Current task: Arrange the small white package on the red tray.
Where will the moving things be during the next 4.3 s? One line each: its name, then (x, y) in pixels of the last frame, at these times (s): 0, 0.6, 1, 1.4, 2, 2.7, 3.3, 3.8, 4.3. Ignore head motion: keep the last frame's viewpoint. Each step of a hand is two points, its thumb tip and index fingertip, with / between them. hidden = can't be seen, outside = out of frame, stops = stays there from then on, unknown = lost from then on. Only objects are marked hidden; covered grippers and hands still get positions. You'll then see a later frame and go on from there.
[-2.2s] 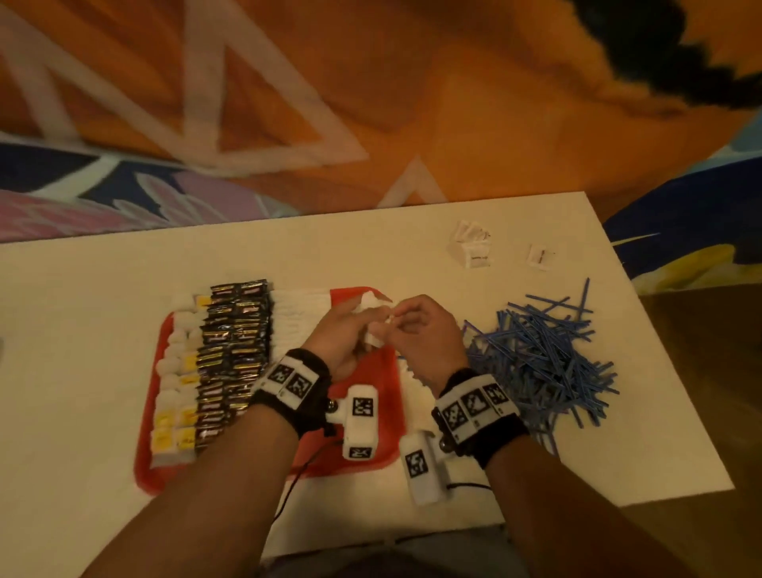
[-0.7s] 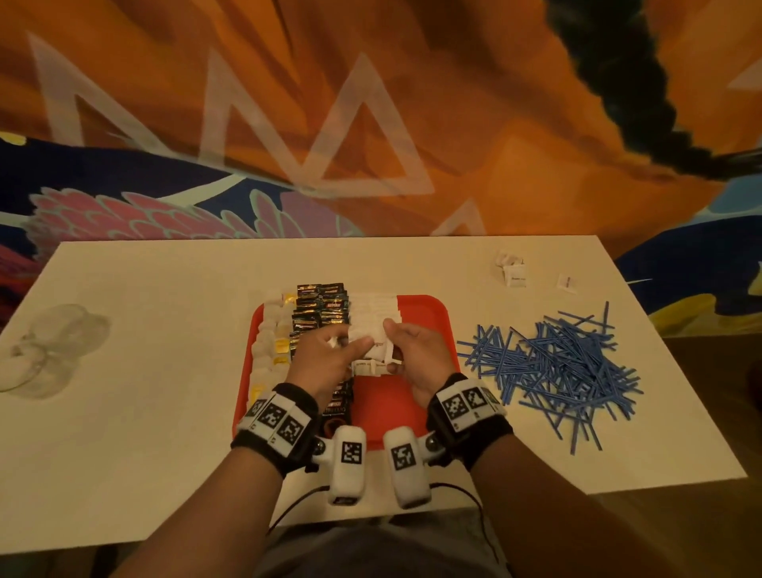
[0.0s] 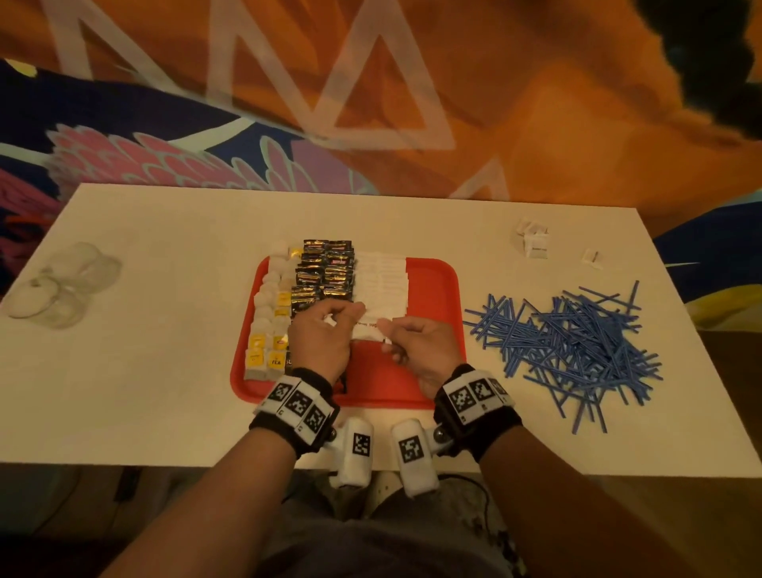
small bunch of white sugar packets: (330, 319) (266, 351) (232, 358) (230, 355) (322, 332) hidden hidden hidden hidden
white sugar packet: (368, 329) (378, 341) (366, 334) (363, 331) hidden hidden hidden hidden hidden
white sugar packet: hidden hidden hidden hidden hidden (402, 272) (388, 287) (389, 287) (381, 294)
left hand: (356, 301)/(355, 307) (293, 334)/(294, 346) (258, 341)/(262, 354) (257, 339)/(261, 353) (306, 279)/(344, 322) (382, 262)/(387, 271) (375, 265)/(380, 268) (379, 285)/(386, 273) (366, 288)/(378, 268)
right hand: (378, 323)/(382, 326) (392, 338)/(396, 336) (373, 328)/(382, 332) (368, 329)/(365, 323) (339, 317)/(340, 308) (418, 260)/(418, 266) (387, 284)/(400, 282) (400, 278)/(403, 272) (400, 290)/(403, 266)

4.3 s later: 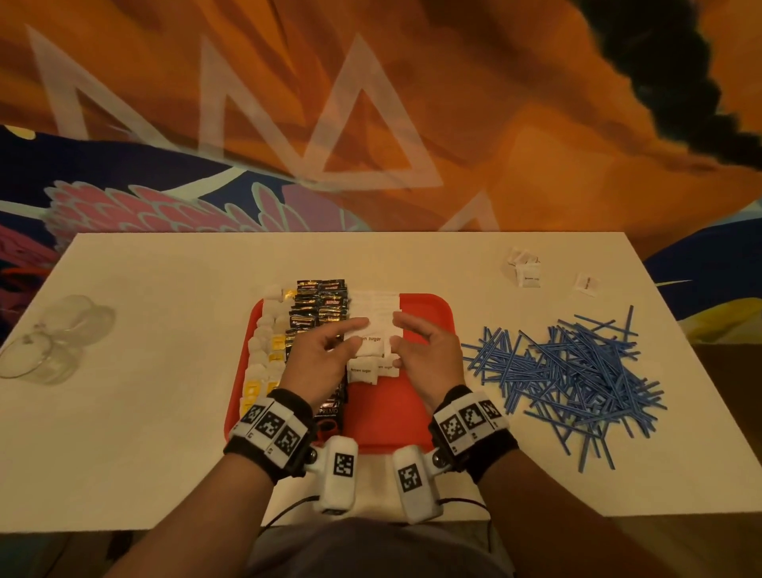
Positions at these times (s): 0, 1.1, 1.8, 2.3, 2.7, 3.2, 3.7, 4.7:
small bunch of white sugar packets: hidden hidden (275, 375) (287, 392) (335, 375) hidden hidden hidden
white sugar packet: (373, 342) (382, 377) (385, 372) (388, 364) hidden hidden hidden hidden
white sugar packet: hidden hidden hidden hidden hidden (388, 348) (395, 343) (371, 357)
left hand: (358, 337)/(368, 317) (306, 362)/(316, 340) (297, 366)/(303, 354) (282, 341)/(307, 356) (316, 315)/(359, 337) (381, 341)/(383, 342) (397, 342)/(395, 337) (362, 339)/(366, 334)
right hand: (392, 336)/(394, 312) (388, 371)/(399, 375) (382, 375)/(379, 364) (374, 358)/(377, 346) (336, 374)/(335, 361) (391, 332)/(401, 337) (408, 330)/(417, 339) (379, 352)/(374, 346)

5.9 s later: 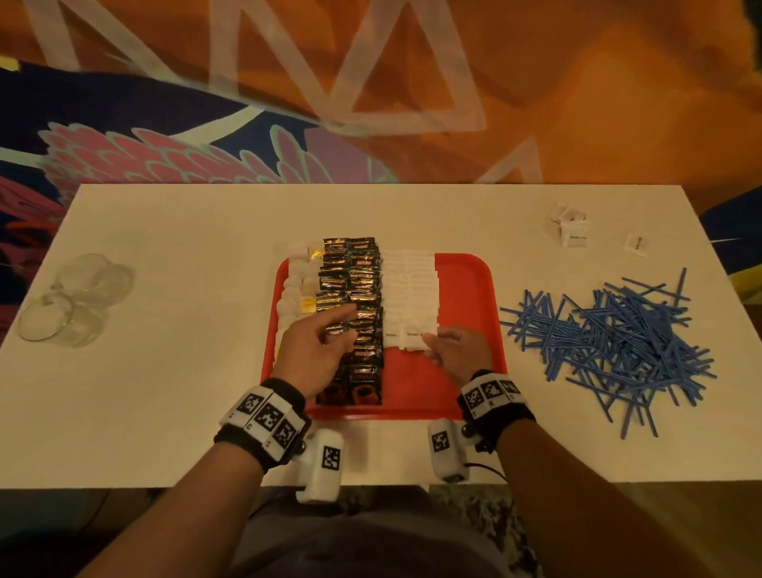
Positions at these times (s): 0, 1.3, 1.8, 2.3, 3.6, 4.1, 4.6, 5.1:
small bunch of white sugar packets: hidden (303, 354) (377, 355) hidden hidden hidden hidden hidden
white sugar packet: (414, 340) (398, 338) hidden hidden hidden hidden hidden hidden
white sugar packet: hidden hidden hidden (431, 321) (388, 312) (364, 327) (383, 336) (407, 324)
left hand: (354, 331)/(359, 303) (301, 301)/(322, 308) (368, 273)/(407, 297) (430, 318)/(435, 313) (388, 310)/(382, 306) (355, 306)/(358, 307) (373, 310)/(382, 314) (393, 305)/(398, 308)
right hand: (427, 335)/(434, 330) (396, 335)/(394, 322) (375, 364)/(379, 348) (433, 317)/(437, 322) (397, 297)/(403, 303) (373, 328)/(384, 325) (391, 335)/(397, 331) (436, 329)/(438, 330)

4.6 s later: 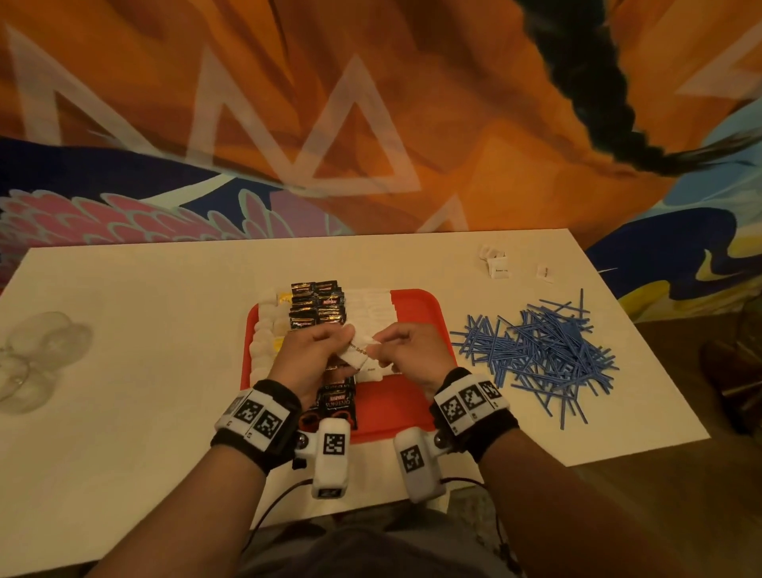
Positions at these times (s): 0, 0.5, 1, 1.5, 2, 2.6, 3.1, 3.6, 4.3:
pile of white sugar packets: (495, 262) (495, 262) (495, 262) (495, 262) (495, 262) (495, 262) (505, 264) (513, 278) (525, 303)
white sugar packet: (360, 349) (376, 344) (394, 368) (387, 368) (385, 371) hidden hidden hidden hidden
left hand: (350, 328)/(357, 332) (362, 330)/(367, 331) (345, 348)/(350, 349) (315, 369)/(317, 370) (302, 375)/(305, 376) (434, 326)/(435, 330) (515, 280)/(510, 249) (518, 278)/(555, 260) (526, 296)/(534, 293)
right hand: (366, 348)/(372, 343) (400, 347)/(402, 348) (396, 368)/(404, 364) (392, 364)/(404, 362) (383, 374)/(376, 365) (480, 358)/(476, 350) (557, 340)/(553, 335) (566, 334)/(563, 326) (550, 295)/(549, 304)

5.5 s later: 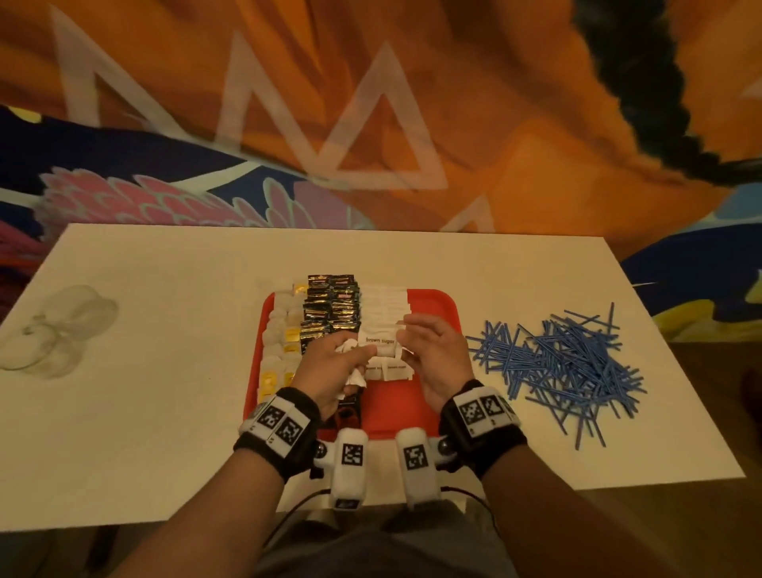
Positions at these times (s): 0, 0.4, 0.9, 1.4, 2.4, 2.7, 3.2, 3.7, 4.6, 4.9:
pile of white sugar packets: (352, 364) (369, 376) (398, 388) (307, 418) (272, 428) (312, 396) (395, 347) (401, 333) (381, 323) (371, 326)
white sugar packet: (381, 341) (396, 352) (423, 365) (386, 378) (374, 376) hidden hidden hidden hidden hidden
white sugar packet: hidden hidden hidden hidden hidden hidden hidden (434, 309) (418, 326) (415, 331)
left hand: (373, 349)/(372, 346) (387, 338)/(389, 344) (410, 348)/(412, 359) (311, 372)/(316, 382) (277, 382)/(286, 391) (298, 344)/(326, 364) (382, 288)/(409, 327) (419, 297)/(419, 319) (413, 317)/(405, 315) (401, 308)/(398, 318)
right hand: (399, 335)/(405, 321) (399, 344)/(409, 337) (431, 374)/(434, 374) (398, 382)/(401, 380) (377, 379)/(370, 366) (357, 362)/(361, 354) (398, 370)/(395, 343) (433, 320)/(435, 312) (430, 302)/(421, 316) (417, 330)/(419, 331)

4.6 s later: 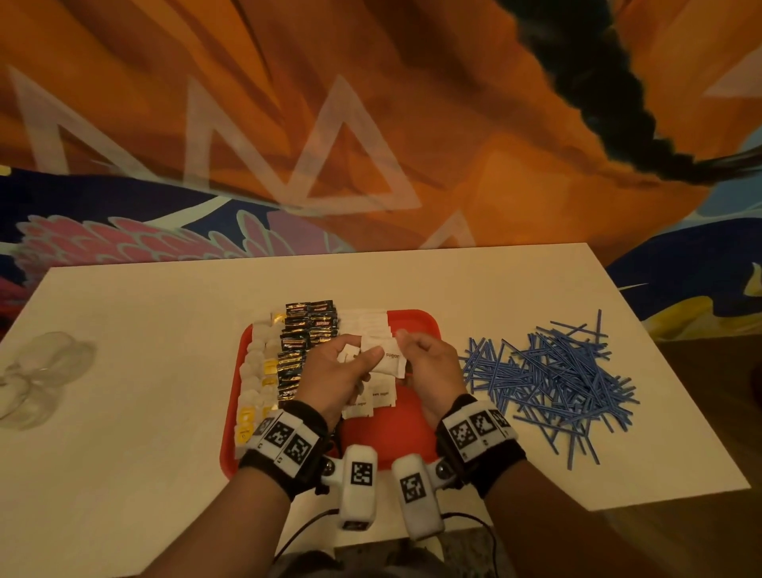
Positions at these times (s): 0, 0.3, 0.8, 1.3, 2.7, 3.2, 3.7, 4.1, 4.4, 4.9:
pile of white sugar packets: (348, 355) (339, 357) (302, 393) (261, 419) (380, 368) (382, 360) (360, 348) (352, 350) (343, 347) (345, 350)
white sugar packet: (385, 356) (382, 361) (386, 392) (379, 401) hidden hidden hidden hidden hidden hidden
left hand: (378, 348)/(369, 346) (366, 338)/(365, 348) (324, 373)/(325, 383) (281, 396)/(283, 404) (371, 318)/(399, 352) (399, 340)/(404, 349) (382, 338)/(385, 348) (380, 351)/(375, 351) (369, 348)/(364, 346) (369, 350)/(368, 342)
right hand: (395, 331)/(387, 345) (383, 360)/(387, 360) (389, 389)/(395, 386) (385, 398)/(399, 398) (391, 340)/(396, 343) (400, 361)/(399, 362) (390, 353)/(400, 343) (405, 332)/(405, 335) (393, 353)/(409, 335) (391, 344)/(397, 339)

